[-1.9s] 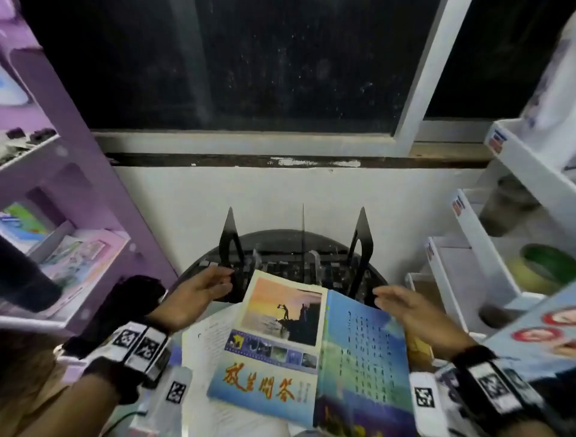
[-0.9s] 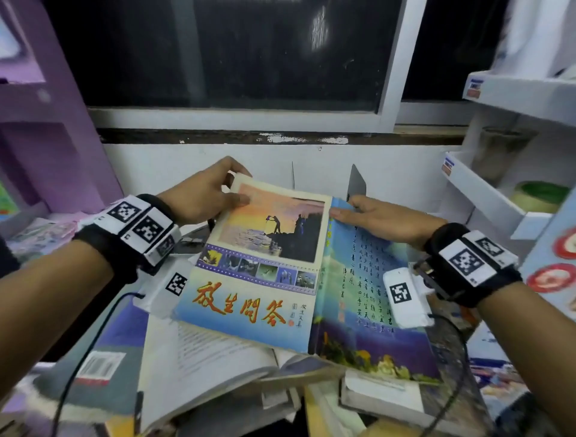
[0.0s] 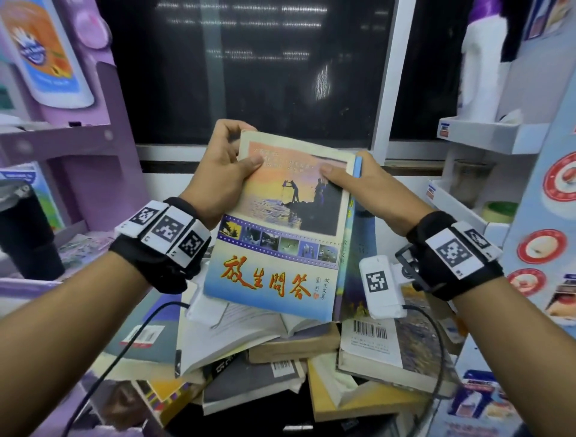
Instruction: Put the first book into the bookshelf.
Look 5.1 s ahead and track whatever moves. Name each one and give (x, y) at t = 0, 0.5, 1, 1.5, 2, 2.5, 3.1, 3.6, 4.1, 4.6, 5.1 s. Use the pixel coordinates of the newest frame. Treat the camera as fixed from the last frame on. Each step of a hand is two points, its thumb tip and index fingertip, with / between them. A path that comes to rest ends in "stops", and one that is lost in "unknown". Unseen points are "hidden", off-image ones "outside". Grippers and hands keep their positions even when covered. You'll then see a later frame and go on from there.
blue paperback with sunset cover: (284, 230) (292, 200) (286, 209) (282, 209) (270, 202) (260, 202) (257, 180) (256, 181) (244, 209) (234, 215) (228, 217)
left hand: (259, 154)/(252, 137) (258, 159)/(249, 130) (262, 148)/(252, 129) (262, 146)/(257, 130) (249, 132)/(251, 128) (240, 130)/(250, 132) (223, 165)/(227, 167) (229, 198)/(236, 191) (227, 197)/(233, 191) (226, 198)/(232, 192) (219, 199)/(229, 193)
right hand: (321, 162)/(335, 169) (317, 129)/(335, 126) (304, 138)/(314, 131) (299, 145)/(307, 110) (272, 176)/(265, 136) (271, 163)/(261, 141) (268, 146)/(267, 130) (265, 149)/(268, 137) (251, 180)/(252, 175) (226, 194)/(232, 195) (224, 218)/(227, 192)

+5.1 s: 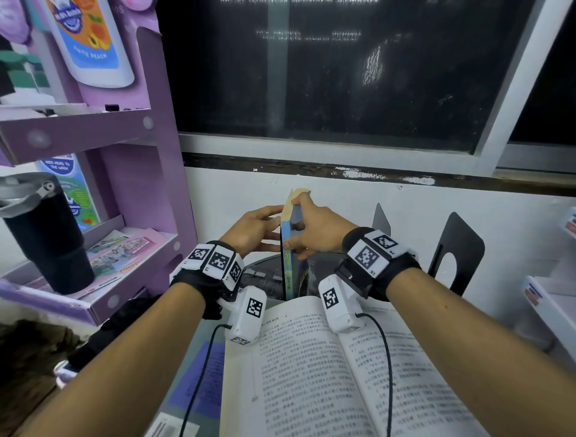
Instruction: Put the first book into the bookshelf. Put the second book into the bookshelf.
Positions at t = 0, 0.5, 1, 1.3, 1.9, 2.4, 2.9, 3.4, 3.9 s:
blue paperback with sunset cover: (290, 245) (298, 246) (305, 250) stops
cream-yellow paperback: (344, 368) (344, 368) (344, 368) (344, 363) (345, 359) (351, 305) (351, 270) (361, 272) (345, 277)
left hand: (278, 217)/(291, 209) (283, 241)/(286, 238) (279, 293)/(277, 295) (282, 317)/(274, 313) (286, 310)/(266, 306) (296, 251)/(279, 238) (326, 215)/(300, 196) (373, 176)/(355, 185) (372, 194)/(362, 191)
right hand: (283, 245)/(288, 207) (295, 248)/(302, 206) (375, 309)/(379, 297) (401, 332)/(402, 313) (422, 338)/(425, 312) (434, 258)/(437, 225) (413, 219)/(433, 181) (376, 238)/(403, 193) (352, 253)/(363, 207)

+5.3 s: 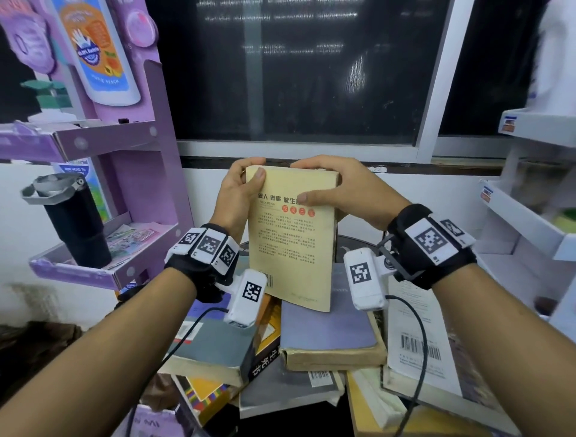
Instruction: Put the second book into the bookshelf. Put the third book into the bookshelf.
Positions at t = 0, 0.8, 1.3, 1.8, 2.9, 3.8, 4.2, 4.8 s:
cream-yellow paperback: (292, 236) (301, 219) (296, 199) (284, 202) (269, 205) (265, 200) (267, 201) (265, 210)
left hand: (263, 170)/(266, 162) (248, 185)/(251, 173) (267, 193)/(266, 187) (266, 193)/(269, 190) (267, 191)/(271, 191) (264, 192)/(268, 192) (265, 199)/(267, 191) (221, 261)/(215, 263)
right hand: (299, 195)/(293, 168) (312, 181)/(313, 157) (313, 168)/(316, 151) (291, 179)/(297, 161) (270, 212)/(279, 185) (266, 223)/(275, 191) (266, 220)/(278, 192) (254, 265)/(272, 236)

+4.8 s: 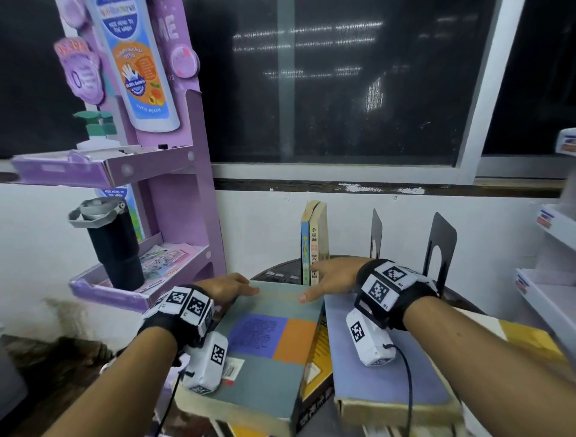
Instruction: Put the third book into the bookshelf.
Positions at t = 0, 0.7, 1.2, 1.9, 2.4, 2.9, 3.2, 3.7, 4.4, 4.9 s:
cream-yellow paperback: (318, 241) (318, 241) (318, 241) (318, 241) (318, 241) (318, 241) (318, 241) (318, 241) (357, 283) (383, 243)
grey-green book with purple and orange blocks: (263, 341) (263, 343) (255, 326) (257, 287) (260, 282) (251, 281) (260, 272) (311, 250) (445, 243) (481, 252)
left hand: (260, 289)/(252, 291) (256, 312)/(240, 294) (245, 299)/(233, 306) (239, 254)/(215, 234) (243, 251)/(218, 227) (228, 253)/(218, 220) (242, 234)/(231, 203) (289, 204)/(274, 184) (371, 274)/(369, 246) (390, 267)/(389, 248)
right hand: (297, 296)/(311, 263) (301, 320)/(320, 298) (291, 306)/(299, 283) (285, 256)/(301, 212) (283, 231)/(308, 187) (279, 243)/(281, 208) (290, 235)/(286, 197) (335, 203)/(341, 168) (463, 189)/(476, 158) (501, 199)/(515, 170)

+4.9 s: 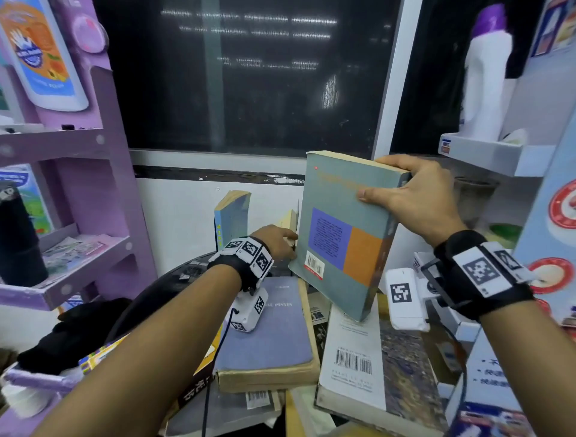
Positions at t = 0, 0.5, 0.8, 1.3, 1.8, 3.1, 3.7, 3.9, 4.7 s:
cream-yellow paperback: (286, 230) (254, 231) (234, 234) (215, 227) (208, 227) (192, 222) stops
grey-green book with purple and orange blocks: (345, 234) (307, 229) (280, 224) (248, 210) (236, 214) (223, 225) stops
left hand: (292, 252)/(296, 235) (258, 213)/(257, 213) (233, 213)/(234, 209) (225, 218)/(229, 204) (229, 222)/(230, 204) (222, 223)/(223, 201) (221, 222)/(220, 202) (219, 222)/(220, 202) (227, 226)/(221, 201)
right hand: (359, 189)/(374, 164) (321, 184)/(337, 161) (293, 181)/(310, 161) (265, 171)/(278, 157) (248, 185)/(259, 173) (231, 242)/(239, 192) (230, 237)/(235, 192) (230, 235)/(234, 191) (231, 237)/(241, 187)

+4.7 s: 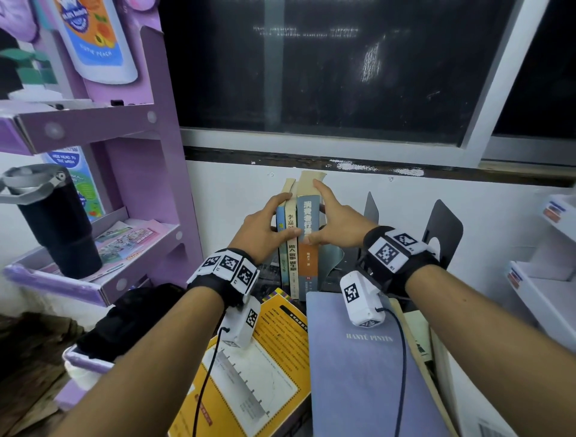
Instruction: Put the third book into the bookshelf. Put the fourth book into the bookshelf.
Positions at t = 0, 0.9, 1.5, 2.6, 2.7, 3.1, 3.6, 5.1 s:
grey-green book with purple and orange blocks: (310, 234) (325, 218) stops
thick lavender dictionary: (371, 365) (371, 365) (368, 368) (332, 293) (326, 295) (319, 307) (292, 311) (301, 324)
left hand: (300, 228)/(291, 195) (330, 295)/(307, 289) (342, 313)/(313, 294) (316, 256)/(298, 220) (317, 268)/(297, 222) (294, 241)/(303, 236) (290, 227)/(298, 223) (289, 220)/(268, 229)
right hand: (304, 241)/(315, 179) (362, 308)/(386, 299) (378, 348)/(390, 311) (351, 277)/(367, 210) (343, 283)/(361, 215) (336, 284)/(351, 223) (314, 272)/(333, 212) (293, 305)/(306, 244)

